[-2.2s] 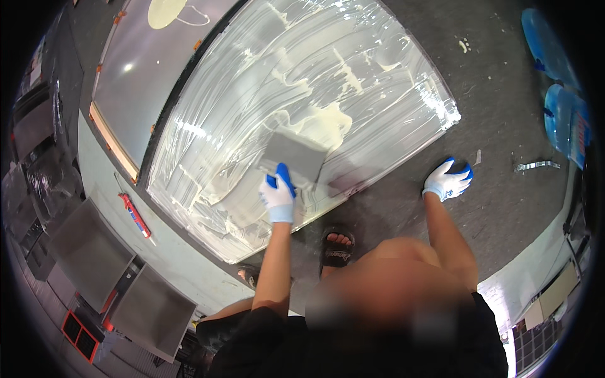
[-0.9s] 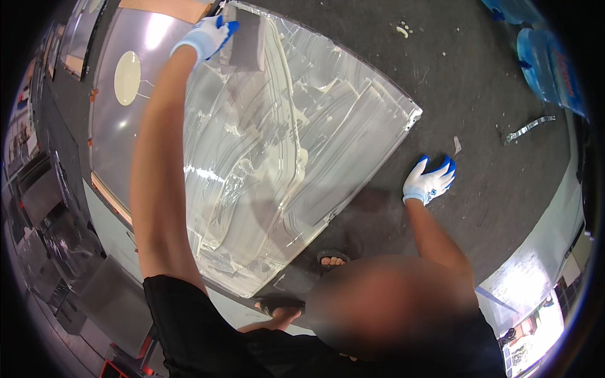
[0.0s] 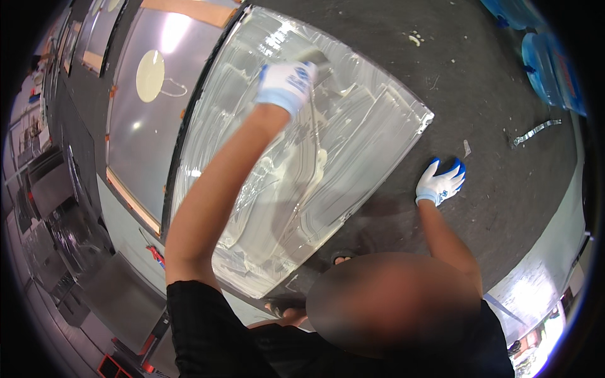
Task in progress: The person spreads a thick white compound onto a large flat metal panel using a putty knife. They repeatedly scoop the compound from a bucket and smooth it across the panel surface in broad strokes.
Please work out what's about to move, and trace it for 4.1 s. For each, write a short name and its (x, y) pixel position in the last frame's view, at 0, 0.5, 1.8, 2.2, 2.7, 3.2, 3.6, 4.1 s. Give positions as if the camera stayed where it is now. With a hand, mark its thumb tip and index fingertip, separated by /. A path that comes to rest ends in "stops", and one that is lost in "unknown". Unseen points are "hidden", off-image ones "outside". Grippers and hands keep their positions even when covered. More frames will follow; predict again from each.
wide metal putty knife: (313, 63) (284, 176) (243, 229) (268, 243) (253, 222) (249, 278) (255, 254) (313, 149)
left hand: (301, 79)/(300, 79) (270, 184)/(266, 183) (247, 243)/(239, 236) (244, 261)/(236, 253) (267, 314)/(264, 308) (280, 318)/(277, 317) (281, 321)/(277, 313) (253, 310)/(249, 305)
right hand: (438, 160)/(460, 160) (446, 151)/(466, 155) (262, 237)/(255, 231) (262, 239)/(265, 230) (261, 232)/(270, 225) (257, 285)/(267, 279) (265, 260)/(273, 254) (318, 167)/(341, 165)

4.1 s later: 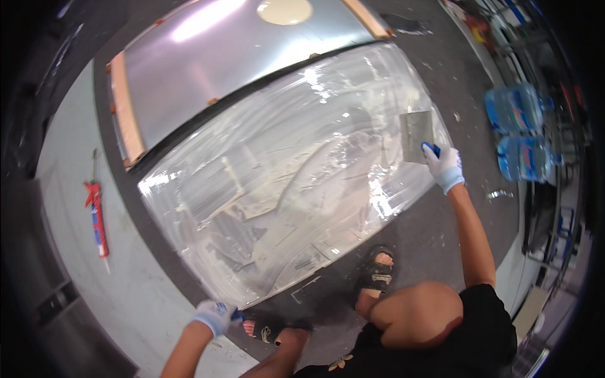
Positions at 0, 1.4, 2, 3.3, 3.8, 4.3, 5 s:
wide metal putty knife: (418, 137) hidden (481, 191) hidden outside (443, 150) (489, 83)

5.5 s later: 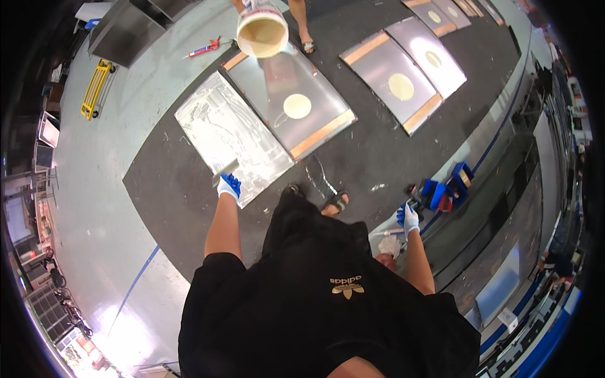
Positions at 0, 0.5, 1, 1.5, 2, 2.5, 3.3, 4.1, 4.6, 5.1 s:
wide metal putty knife: (226, 171) (232, 167) (223, 162) (233, 169) (267, 136) (310, 84) (332, 88) (329, 97) (336, 95) (336, 96)
left hand: (221, 172)/(230, 172) (231, 169)/(237, 171) (219, 164)/(227, 164) (232, 173)/(239, 173) (265, 137)/(271, 139) (312, 85)/(318, 91) (274, 229)/(281, 232) (264, 221)/(272, 220) (269, 225)/(278, 224) (271, 225)/(278, 224)
right hand: (405, 202)/(400, 205) (394, 227)/(391, 232) (395, 212)/(390, 211) (390, 125)/(389, 132) (387, 127)/(388, 135) (324, 80)/(316, 97) (341, 83)/(332, 93) (336, 92)/(330, 101) (343, 91)/(335, 99) (344, 92)/(337, 99)

